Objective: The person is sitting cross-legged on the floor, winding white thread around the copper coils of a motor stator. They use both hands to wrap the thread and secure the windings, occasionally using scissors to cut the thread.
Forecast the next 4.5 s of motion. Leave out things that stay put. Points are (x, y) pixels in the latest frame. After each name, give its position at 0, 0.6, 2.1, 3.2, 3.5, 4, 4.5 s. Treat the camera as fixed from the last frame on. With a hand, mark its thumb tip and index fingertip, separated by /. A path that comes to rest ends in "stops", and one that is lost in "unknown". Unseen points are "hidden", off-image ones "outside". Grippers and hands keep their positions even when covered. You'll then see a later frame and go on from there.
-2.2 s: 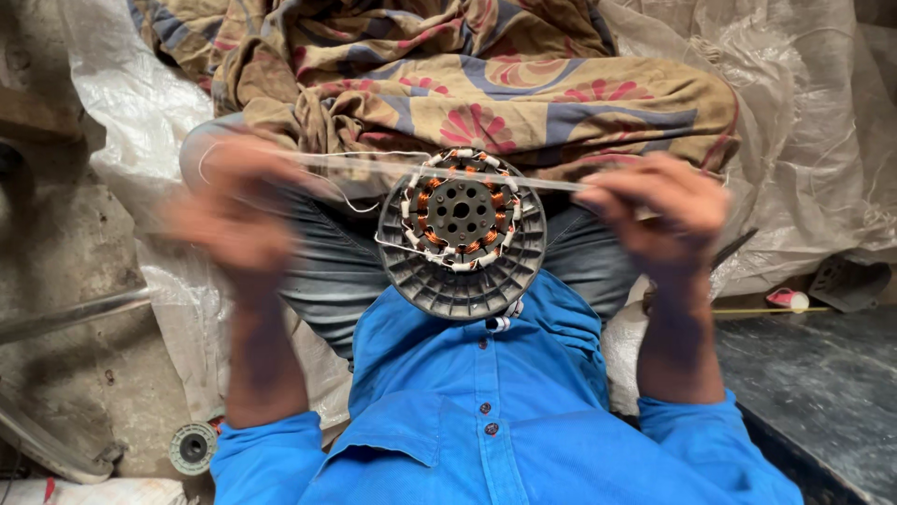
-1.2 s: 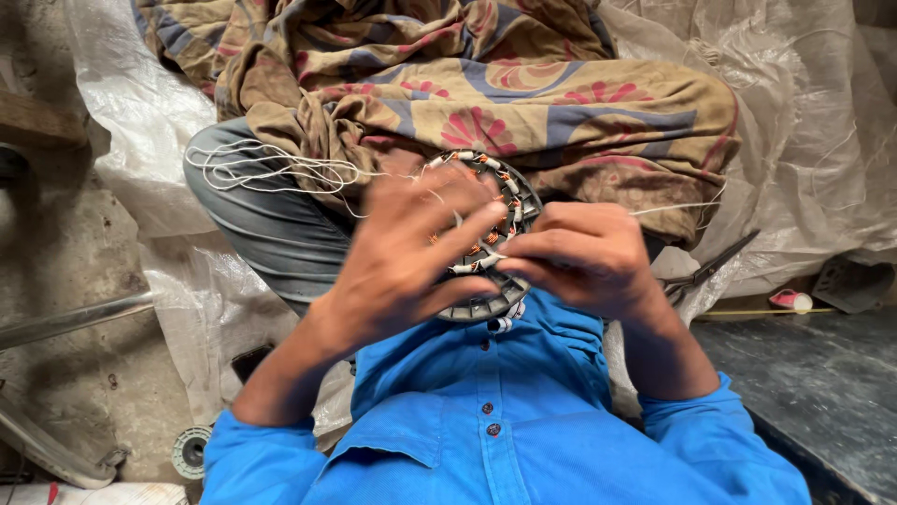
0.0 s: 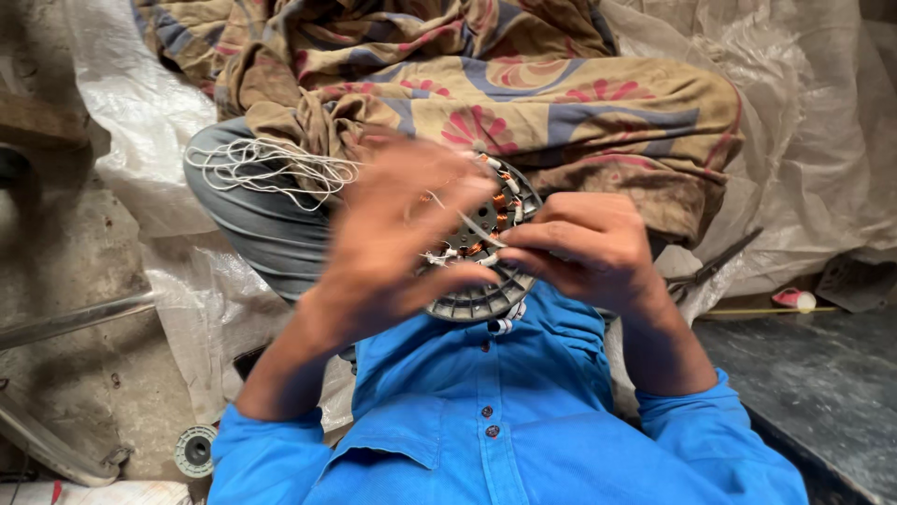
white thread: (278, 171) (249, 171) (274, 168) stops
motor stator with copper coils: (475, 212) (459, 212) (454, 205) stops
left hand: (449, 260)/(440, 200) (403, 212)/(374, 155) (468, 279)/(464, 250) (450, 251)/(446, 235) (452, 251)/(445, 236) (451, 254)/(447, 236) (467, 262)/(479, 231)
right hand: (511, 248)/(523, 228) (523, 239)/(529, 219) (478, 243)/(470, 222) (483, 243)/(471, 226) (488, 234)/(471, 217) (485, 245)/(463, 228) (485, 245)/(477, 225)

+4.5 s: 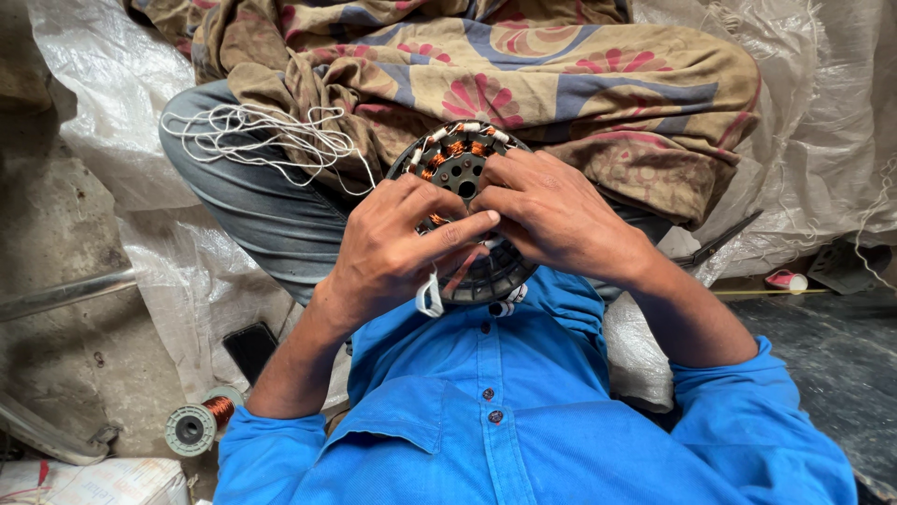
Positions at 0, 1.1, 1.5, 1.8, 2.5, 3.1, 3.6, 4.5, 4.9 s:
white thread: (269, 140) (281, 135) (278, 139) (276, 141) (290, 136) (278, 138) stops
left hand: (477, 251)/(492, 219) (464, 248)/(478, 225) (475, 243)/(472, 233) (482, 240)/(476, 217) (470, 246)/(473, 219) (450, 250)/(448, 232) (457, 262)/(454, 246) stops
right hand: (493, 233)/(486, 212) (517, 222)/(509, 184) (496, 254)/(501, 237) (513, 226)/(528, 217) (506, 200)/(520, 194) (484, 217)/(492, 207) (479, 219)/(481, 204) (483, 222)/(478, 208) (491, 236)/(471, 218)

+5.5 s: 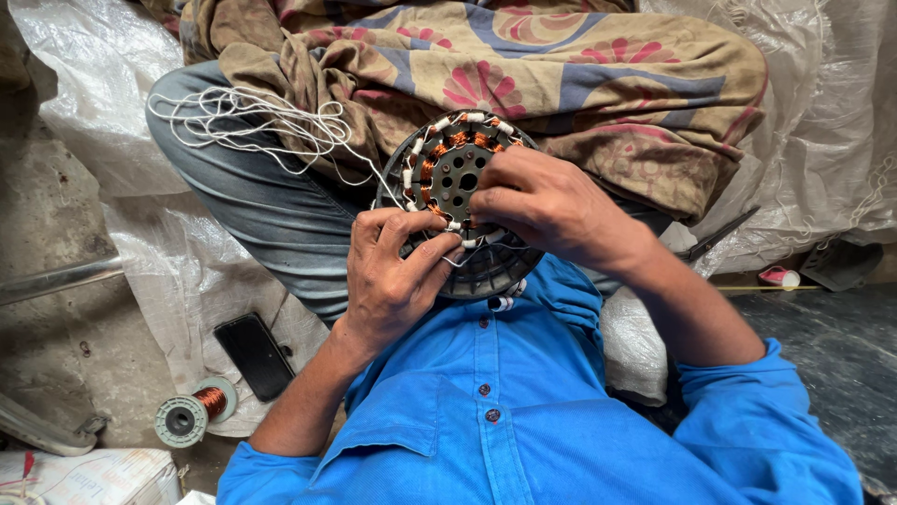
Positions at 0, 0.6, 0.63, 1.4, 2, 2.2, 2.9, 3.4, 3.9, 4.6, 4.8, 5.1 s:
white thread: (264, 126) (270, 122) (270, 122) (260, 127) (260, 127) (258, 127) (260, 128) (262, 126) (260, 129) (277, 126) (298, 129) (288, 130)
motor stator with copper coils: (465, 178) (470, 181) (471, 181) (470, 178) (468, 181) (465, 178) (465, 177) (465, 177) (463, 179) (483, 180) (503, 188) (502, 177)
left hand: (456, 254)/(454, 240) (385, 330)/(421, 272) (373, 335)/(411, 278) (465, 211)/(464, 193) (469, 246)/(463, 230) (468, 259)/(467, 236) (456, 259)/(467, 235) (455, 258)/(467, 235) (455, 257)/(466, 235) (488, 243)/(482, 227) (488, 237)/(493, 219) (490, 231)/(487, 224)
right hand: (481, 221)/(464, 201) (507, 200)/(482, 181) (509, 204)/(485, 184) (496, 229)/(499, 219) (500, 203)/(502, 191) (489, 206)/(493, 194) (482, 204)/(488, 194) (481, 214)/(481, 195) (472, 211)/(472, 195) (498, 245)/(510, 230) (510, 258)/(522, 246) (512, 263)/(534, 251)

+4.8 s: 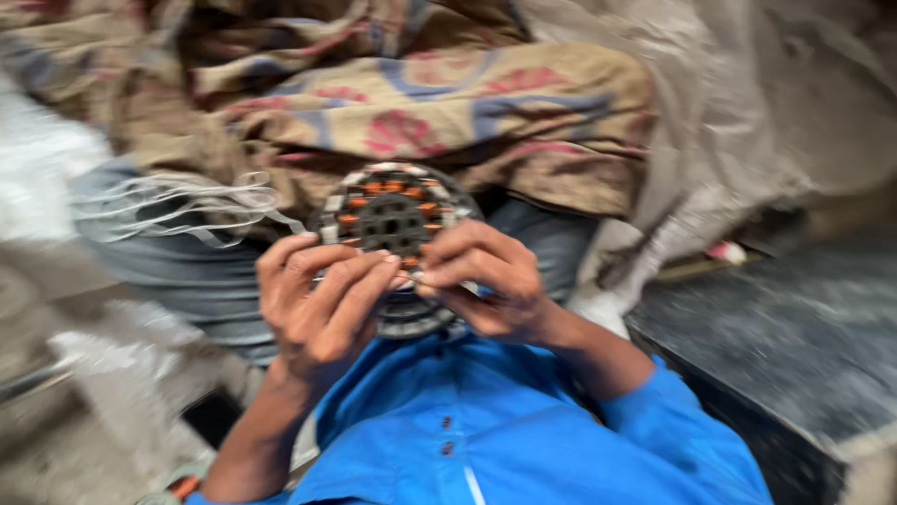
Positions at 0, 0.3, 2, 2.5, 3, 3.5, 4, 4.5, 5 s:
white thread: (189, 208) (173, 213) (144, 212) stops
motor stator with copper coils: (391, 224) (385, 216) (360, 224) (372, 234) stops
large metal scissors: (621, 228) (621, 228) (726, 189) (494, 110) (468, 117) (426, 107) (421, 110) (409, 121) (415, 121)
left hand: (391, 272)/(389, 255) (390, 266)/(385, 261) (407, 292)/(321, 204) (381, 307)/(354, 216) (381, 301)/(355, 218) (381, 298)/(349, 228) stops
right hand: (415, 286)/(420, 274) (414, 292)/(426, 278) (751, 140)/(790, 131) (430, 216)/(405, 171) (430, 215)/(399, 183) (422, 183)/(364, 182) (415, 197)/(374, 191) (413, 215)/(393, 190) (417, 218)/(393, 193)

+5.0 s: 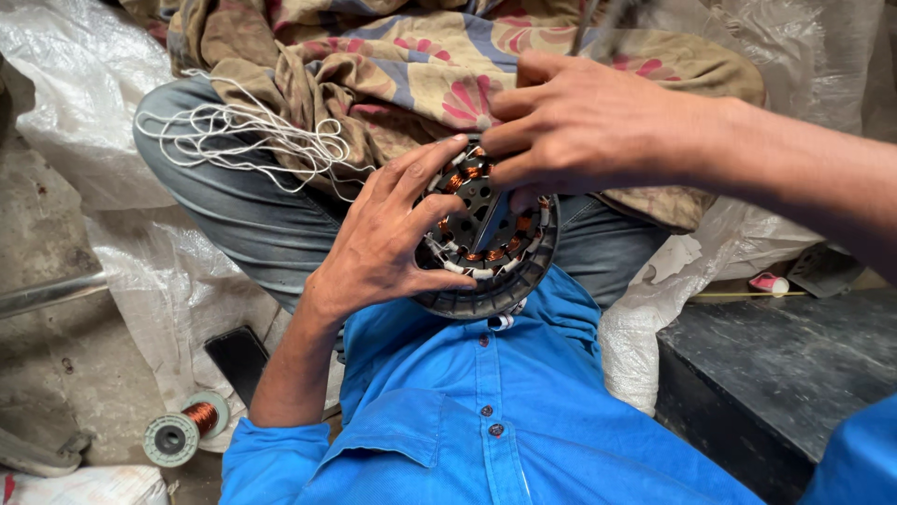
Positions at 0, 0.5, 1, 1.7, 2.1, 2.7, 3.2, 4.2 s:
motor stator with copper coils: (485, 212) (485, 212) (483, 212) (484, 212) (484, 212) (479, 195) stops
large metal scissors: (561, 105) (575, 113) (572, 119) (577, 117) (596, 122) (636, 296) (655, 334) (599, 331)
left hand: (472, 280)/(458, 206) (475, 281)/(458, 208) (473, 280)/(458, 200) (474, 282)/(458, 205) (479, 281)/(461, 203) (519, 254)/(450, 191) (510, 269)/(494, 236) (503, 270)/(493, 237)
right hand: (533, 210)/(516, 177) (534, 219)/(521, 186) (533, 193)/(514, 173) (505, 230)/(508, 181) (520, 243)/(527, 184) (563, 281)/(562, 248) (551, 291)/(561, 270) (531, 287)/(536, 275)

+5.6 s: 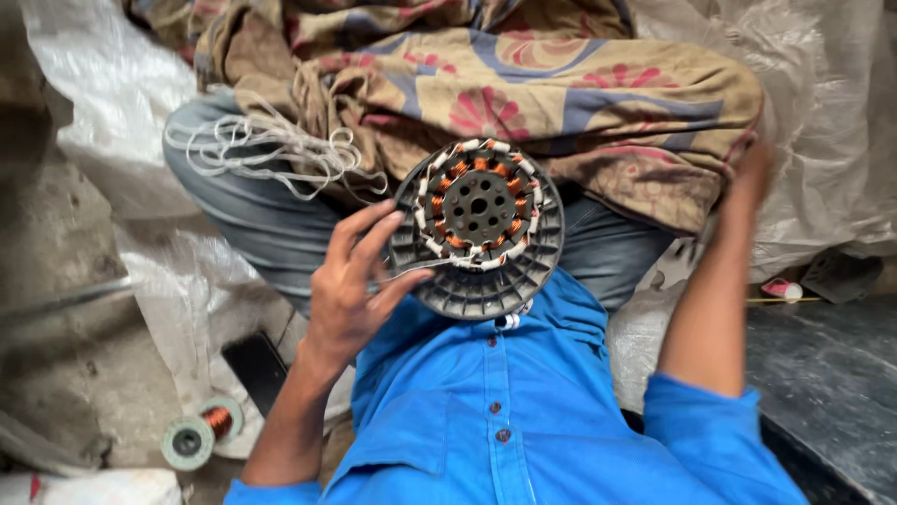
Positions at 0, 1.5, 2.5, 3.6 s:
white thread: (273, 150) (295, 162) (610, 138) (639, 110)
large metal scissors: (708, 231) (669, 304) stops
left hand: (426, 276)/(395, 220) (460, 268)/(438, 257) (437, 156)/(410, 159) (436, 167)/(427, 162)
right hand: (747, 126)/(735, 136) (540, 258)/(543, 242) (661, 115)/(730, 61) (873, 46)/(843, 52)

